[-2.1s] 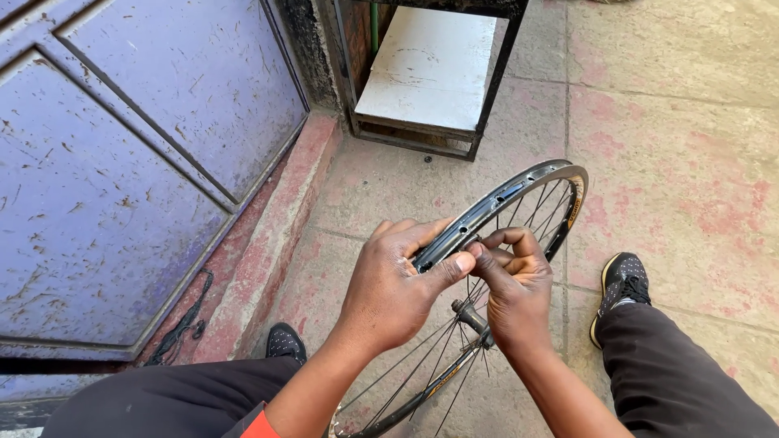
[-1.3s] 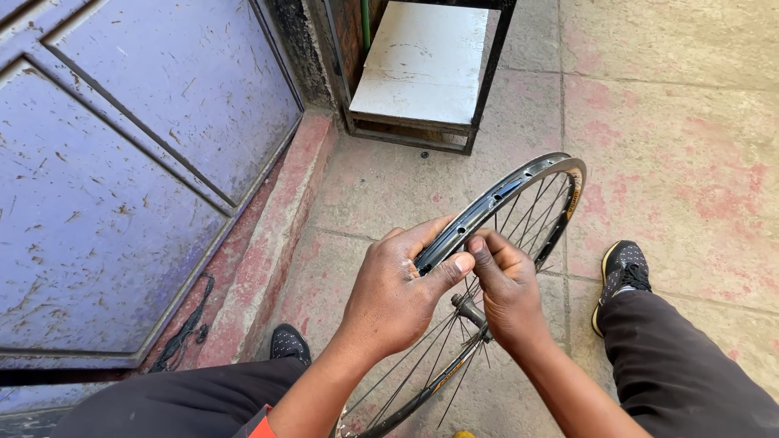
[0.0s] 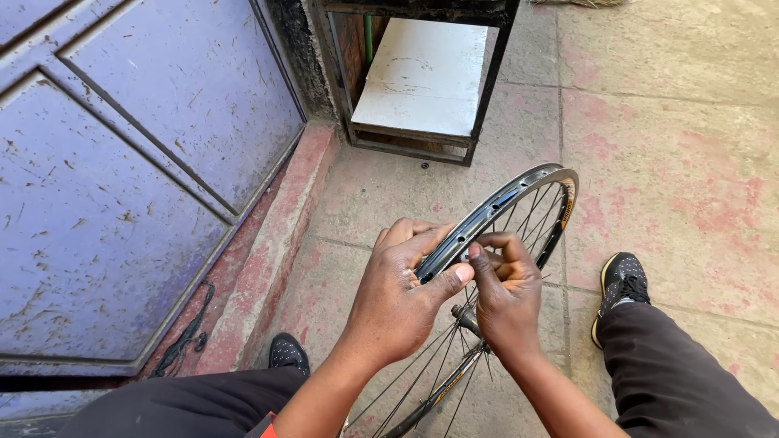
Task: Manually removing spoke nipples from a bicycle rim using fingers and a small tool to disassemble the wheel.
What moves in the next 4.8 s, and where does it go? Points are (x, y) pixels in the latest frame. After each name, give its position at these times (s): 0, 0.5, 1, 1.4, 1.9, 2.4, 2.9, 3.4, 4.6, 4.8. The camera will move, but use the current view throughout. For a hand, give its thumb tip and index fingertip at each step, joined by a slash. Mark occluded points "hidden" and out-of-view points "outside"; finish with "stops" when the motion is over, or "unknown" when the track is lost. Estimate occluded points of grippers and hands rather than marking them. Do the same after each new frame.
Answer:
round silver spoke wrench: (466, 254) (464, 250) (459, 254) (468, 256) (462, 257) (457, 260) (470, 260) (465, 258) (454, 270) (454, 268)
left hand: (467, 271)/(470, 230) (460, 268)/(458, 234) (461, 269)/(465, 235) (467, 275)/(471, 231) (463, 276)/(462, 232) (463, 271)/(465, 237) (466, 281)/(464, 233) (459, 280)/(458, 236) (441, 262)/(449, 234) (445, 265)/(446, 227)
right hand: (468, 247)/(475, 258) (467, 258)/(455, 256) (455, 274)/(463, 246) (472, 249)/(478, 253) (458, 273)/(459, 254) (458, 270)/(459, 249) (476, 246)/(472, 269) (454, 280)/(462, 258) (450, 266)/(438, 277) (447, 268)/(437, 276)

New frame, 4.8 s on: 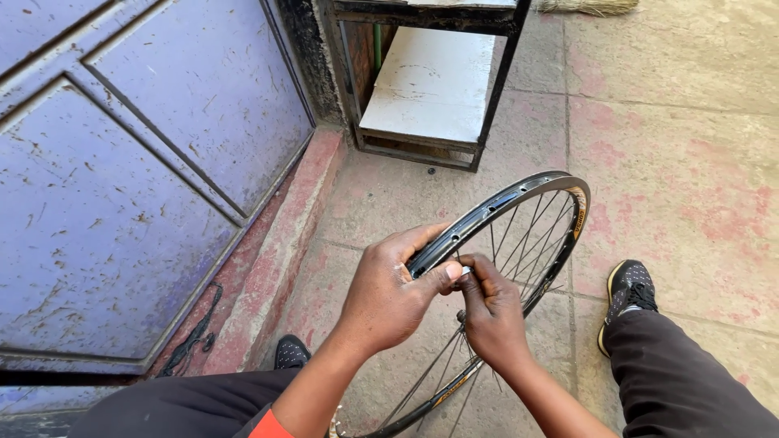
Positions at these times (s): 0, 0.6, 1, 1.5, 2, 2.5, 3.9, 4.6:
black spoked bicycle wheel: (470, 319) (484, 305) (480, 296) (471, 278) (473, 278) (471, 277) (486, 276) (469, 276)
round silver spoke wrench: (464, 270) (488, 277) (464, 283) (448, 276) (458, 266) (466, 282) (454, 265) (436, 252)
left hand: (457, 267)/(457, 230) (477, 287)/(486, 245) (455, 266)/(446, 264) (424, 250)/(423, 250) (425, 243)/(403, 200) (436, 243)/(458, 260) (431, 255)/(451, 278) (425, 249)/(462, 269)
right hand: (457, 270)/(447, 278) (487, 276)/(468, 273) (471, 285)/(450, 279) (451, 275)/(432, 267) (451, 253)/(434, 253) (472, 276)/(450, 263) (444, 288)/(453, 242) (424, 268)/(441, 229)

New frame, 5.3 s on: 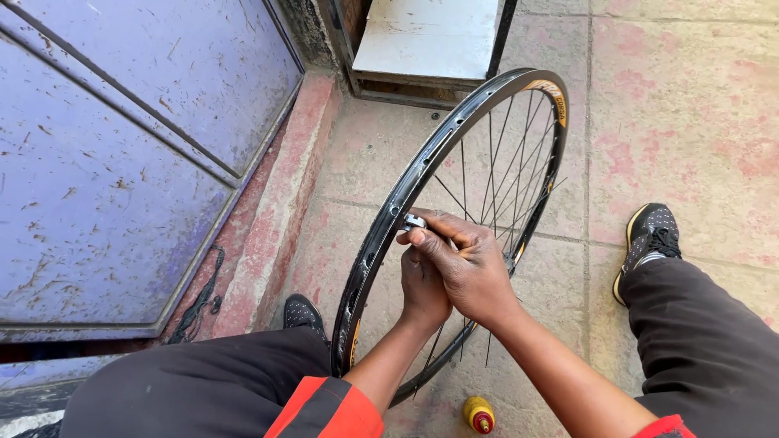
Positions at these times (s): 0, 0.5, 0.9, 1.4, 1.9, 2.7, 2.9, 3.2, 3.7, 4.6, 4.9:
black spoked bicycle wheel: (463, 243) (463, 243) (461, 244) (464, 245) (468, 249) (469, 253) (470, 250) (469, 247) (505, 264) (509, 273) (466, 266)
round silver spoke wrench: (414, 223) (417, 222) (414, 228) (421, 223) (421, 235) (432, 233) (431, 229) (426, 230) (406, 268) hidden hidden
left hand: (389, 249)/(419, 258) (394, 260)/(424, 268) (417, 231)/(455, 242) (427, 229)/(469, 241) (442, 235)/(465, 248) (437, 235)/(458, 248) (433, 230)/(459, 244) (430, 233)/(453, 242) (456, 246)/(477, 248) (564, 391)/(569, 347) (455, 240)/(442, 200)
right hand: (411, 233)/(403, 211) (414, 243)/(416, 204) (405, 248)/(416, 204) (418, 237)/(410, 222) (417, 255)/(420, 218) (434, 262)/(425, 216) (441, 232)/(415, 215) (438, 226)/(414, 212) (434, 254)/(420, 231) (441, 243)/(428, 247) (442, 270)/(453, 283)

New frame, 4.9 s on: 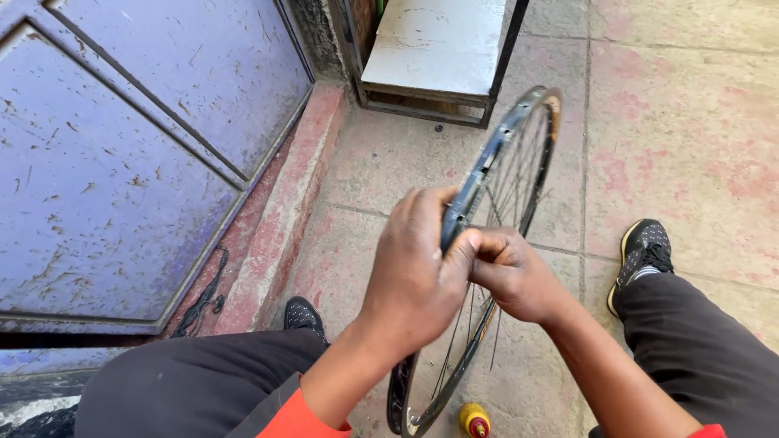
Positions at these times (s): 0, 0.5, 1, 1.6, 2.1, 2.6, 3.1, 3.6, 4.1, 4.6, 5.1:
black spoked bicycle wheel: (477, 262) (448, 217) (422, 197) (435, 221) (449, 254) (454, 244) (455, 249) (459, 257) (455, 262) stops
round silver spoke wrench: hidden hidden hidden (507, 252) (500, 221) (529, 230) (507, 247) (494, 250) (478, 237) (479, 246) (460, 228)
left hand: (470, 235)/(457, 199) (430, 218)/(417, 172) (423, 209)/(415, 172) (444, 230)/(446, 228) (428, 237)/(430, 190) (406, 224)/(417, 190) (441, 249)/(444, 238) (452, 263)/(456, 248) (440, 257)/(445, 232) (435, 251)/(444, 228) (434, 252)/(440, 229)
right hand: (453, 266)/(463, 279) (510, 254)/(511, 260) (437, 379)/(431, 363) (511, 249)/(508, 244) (483, 250)/(492, 197) (502, 263)/(536, 207) (476, 291)/(522, 223) (502, 233)/(480, 221) (473, 265)/(467, 215) (467, 275)/(482, 229) (447, 252)/(461, 215)

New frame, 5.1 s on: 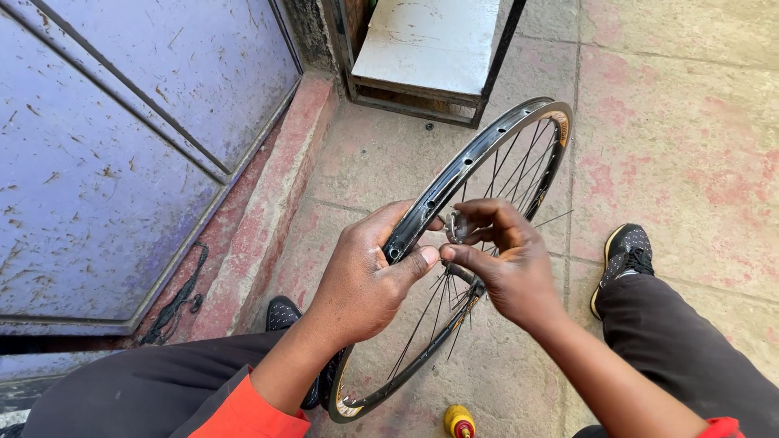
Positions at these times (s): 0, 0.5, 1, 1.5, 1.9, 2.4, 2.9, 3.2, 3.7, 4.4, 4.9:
black spoked bicycle wheel: (459, 268) (448, 264) (452, 264) (455, 265) (455, 263) (462, 268) (475, 265) stops
round silver spoke wrench: (456, 227) (442, 223) (445, 207) (443, 203) (448, 206) (468, 210) (477, 208) (477, 198) (476, 195) (475, 194) (478, 200)
left hand: (433, 252)/(439, 228) (422, 251)/(434, 221) (432, 240)/(442, 193) (430, 237)/(435, 189) (440, 235)/(444, 186) (452, 235)/(455, 188) (466, 235)/(473, 190) (469, 227)/(465, 179) (473, 225)/(470, 175) (471, 222)/(466, 169) (474, 229)/(467, 171)
right hand: (444, 251)/(458, 214) (435, 245)/(433, 225) (452, 222)/(453, 199) (455, 200)/(440, 201) (445, 221)/(454, 185) (472, 195)/(475, 189) (470, 220)/(483, 188) (492, 203)/(474, 194) (478, 214)/(469, 196) (494, 179)/(466, 206) (500, 179)/(494, 181)

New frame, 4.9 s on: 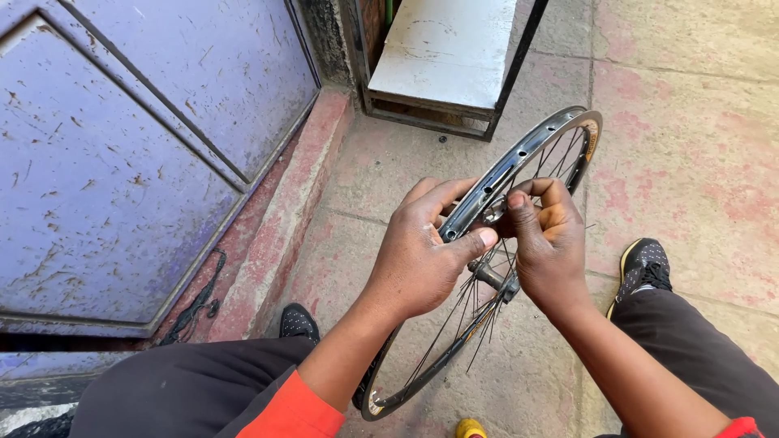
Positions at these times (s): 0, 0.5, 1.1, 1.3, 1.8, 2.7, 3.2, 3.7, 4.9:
black spoked bicycle wheel: (488, 274) (488, 274) (489, 274) (484, 274) (484, 273) (484, 274) (489, 275) (481, 276) (472, 272)
round silver spoke wrench: (494, 212) (487, 214) (493, 206) (482, 212) (490, 207) (486, 215) (487, 214) (473, 211) (465, 214)
left hand: (491, 239)/(484, 183) (485, 235)/(485, 182) (487, 237)/(479, 180) (479, 234)/(478, 186) (482, 233)/(477, 180) (484, 236)/(482, 189) (484, 233)/(475, 186) (472, 235)/(462, 188) (449, 249)/(457, 196)
right hand: (516, 192)/(510, 193) (480, 236)/(497, 189) (525, 192)/(482, 203) (477, 232)/(484, 191) (511, 197)/(486, 200) (477, 233)/(496, 186) (498, 202)/(500, 194) (483, 212)/(467, 242) (454, 237)/(468, 189)

